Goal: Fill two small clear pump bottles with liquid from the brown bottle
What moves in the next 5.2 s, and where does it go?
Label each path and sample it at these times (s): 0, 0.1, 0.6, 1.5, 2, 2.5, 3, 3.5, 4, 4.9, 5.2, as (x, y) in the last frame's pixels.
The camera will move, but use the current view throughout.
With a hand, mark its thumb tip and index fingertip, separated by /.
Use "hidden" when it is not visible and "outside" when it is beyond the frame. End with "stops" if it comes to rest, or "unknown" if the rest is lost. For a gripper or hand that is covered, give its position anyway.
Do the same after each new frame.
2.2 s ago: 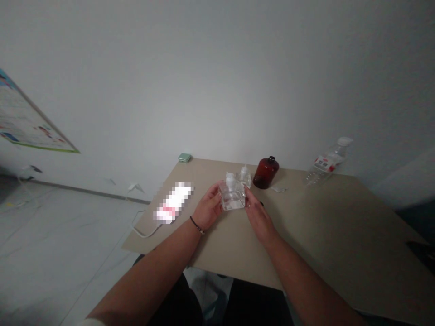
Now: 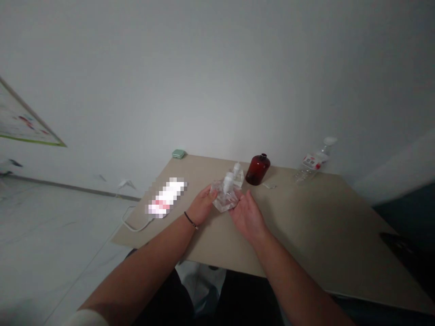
small clear pump bottle: (226, 196) (231, 197) (227, 196) (229, 200) (228, 195) (230, 198) (229, 196) (216, 179) (221, 173) stops
crumpled white tissue: hidden hidden hidden (238, 215) (249, 205) (248, 219) stops
left hand: (217, 190)/(226, 183) (221, 195)/(228, 184) (220, 195)/(224, 183) (228, 209)/(226, 185) (230, 205)/(222, 183) (230, 207)/(222, 185) (229, 206)/(220, 183) (217, 186)/(212, 172) (221, 179)/(219, 167) (221, 196)/(224, 187) (220, 194)/(223, 189)
right hand: (246, 186)/(228, 185) (249, 189)/(232, 187) (252, 201)/(230, 201) (261, 202)/(238, 200) (274, 207)/(253, 202) (245, 210)/(245, 193) (251, 195)/(251, 180) (264, 190)/(260, 191) (262, 190)/(258, 192) (262, 188)/(262, 193) (267, 171)/(274, 167)

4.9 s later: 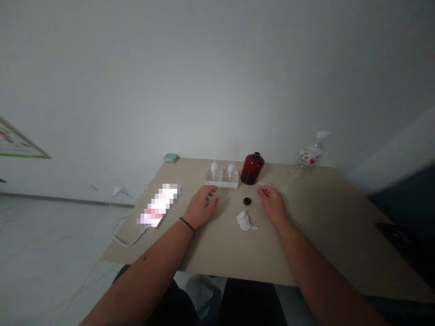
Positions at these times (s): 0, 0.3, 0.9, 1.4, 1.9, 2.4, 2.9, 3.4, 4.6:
brown bottle: (252, 168) (252, 168) (246, 174) (219, 187) (223, 193) (226, 204) (228, 208) (231, 214) (221, 202)
crumpled white tissue: (245, 221) (245, 221) (245, 221) (245, 221) (242, 219) (248, 200) (249, 202) (243, 203) (256, 208)
left hand: (216, 200)/(218, 191) (214, 198)/(217, 193) (223, 207)/(217, 183) (221, 206)/(217, 186) (223, 213)/(219, 188) (224, 225)/(225, 192) (225, 229)/(229, 195) (225, 234)/(231, 199) (216, 217)/(223, 186)
right hand: (257, 188)/(258, 193) (260, 170)/(267, 165) (243, 173)/(257, 144) (253, 204)/(257, 194) (244, 221)/(240, 214) (245, 199)/(242, 195) (246, 197)/(241, 188) (240, 203)/(241, 194) (252, 205)/(253, 202)

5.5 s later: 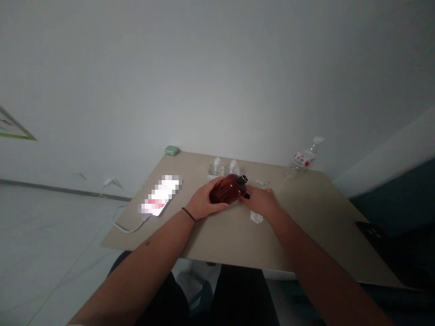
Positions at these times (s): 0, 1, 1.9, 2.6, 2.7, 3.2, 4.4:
brown bottle: (227, 190) (230, 193) (232, 197) (233, 200) (233, 200) (232, 200) (235, 202)
black bottle cap: (247, 196) (253, 181) (252, 189) (254, 193) (253, 193) (252, 190) (255, 198)
crumpled white tissue: (257, 216) (257, 216) (257, 216) (257, 216) (257, 216) (257, 216) (255, 191)
left hand: (229, 207)/(225, 177) (231, 211)/(231, 181) (231, 216)/(232, 184) (231, 219)/(235, 187) (232, 219)/(235, 186) (230, 218)/(235, 186) (232, 221)/(235, 189)
right hand: (242, 197)/(243, 192) (250, 182)/(255, 178) (253, 179)/(257, 192) (254, 193)/(255, 195) (262, 182)/(265, 200) (248, 191)/(249, 191) (255, 191)/(250, 189)

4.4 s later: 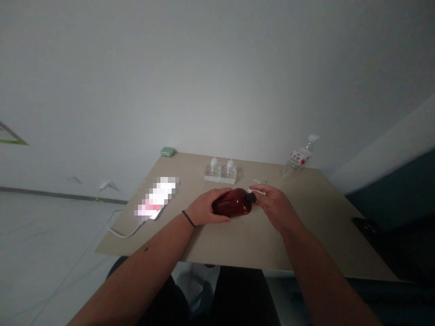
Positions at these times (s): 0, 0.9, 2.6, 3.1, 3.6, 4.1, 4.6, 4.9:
brown bottle: (232, 203) (234, 205) (207, 177) (214, 181) (225, 194) (223, 197) stops
black bottle cap: (252, 197) hidden (201, 154) (216, 157) (234, 168) (236, 173) (234, 174) (232, 175)
crumpled white tissue: (252, 191) (250, 191) hidden (220, 175) (231, 175) (231, 177) (232, 177) (223, 186)
left hand: (230, 222)/(233, 189) (234, 222)/(236, 191) (208, 181)/(206, 169) (205, 174)/(221, 177) (222, 185)/(229, 182) (219, 182)/(228, 187) (221, 186)/(229, 192) (218, 181)/(229, 189)
right hand: (252, 191)/(248, 189) (243, 214)/(241, 190) unknown

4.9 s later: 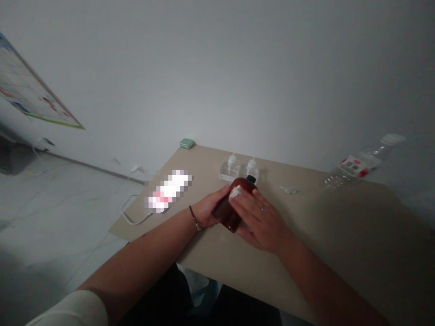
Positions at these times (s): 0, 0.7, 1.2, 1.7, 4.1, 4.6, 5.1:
brown bottle: (233, 205) (234, 195) (238, 199) (232, 205) hidden (229, 204) (224, 201)
black bottle cap: (251, 179) (244, 175) (252, 180) (247, 181) hidden (233, 175) (224, 176)
crumpled white tissue: (235, 193) (221, 212) (220, 214) (230, 199) (244, 183) (249, 187) (245, 217)
right hand: (234, 234)/(227, 202) (226, 248)/(218, 212) (228, 253)/(216, 220) (231, 237)/(223, 207) (247, 214)/(241, 186) (247, 216)/(249, 189) (245, 227)/(246, 202)

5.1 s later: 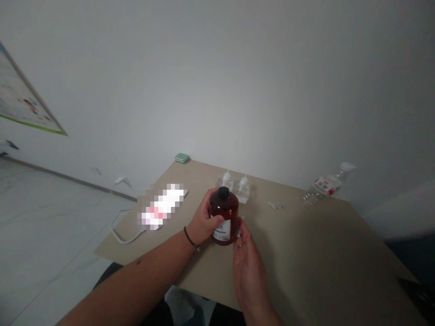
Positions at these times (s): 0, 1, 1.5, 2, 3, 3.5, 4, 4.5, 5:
brown bottle: (224, 216) (220, 213) (218, 211) (241, 219) (263, 190) stops
black bottle cap: (224, 193) (219, 191) (217, 190) (243, 202) (269, 177) stops
crumpled white tissue: (239, 232) (218, 242) (247, 233) stops
right hand: (240, 241)/(241, 217) (248, 237)/(221, 223) (252, 239)/(246, 229) (237, 230)/(248, 204) (253, 198)/(269, 186) (254, 200)/(269, 186) (265, 208)/(275, 196) (267, 209)/(271, 199) (266, 209)/(268, 201)

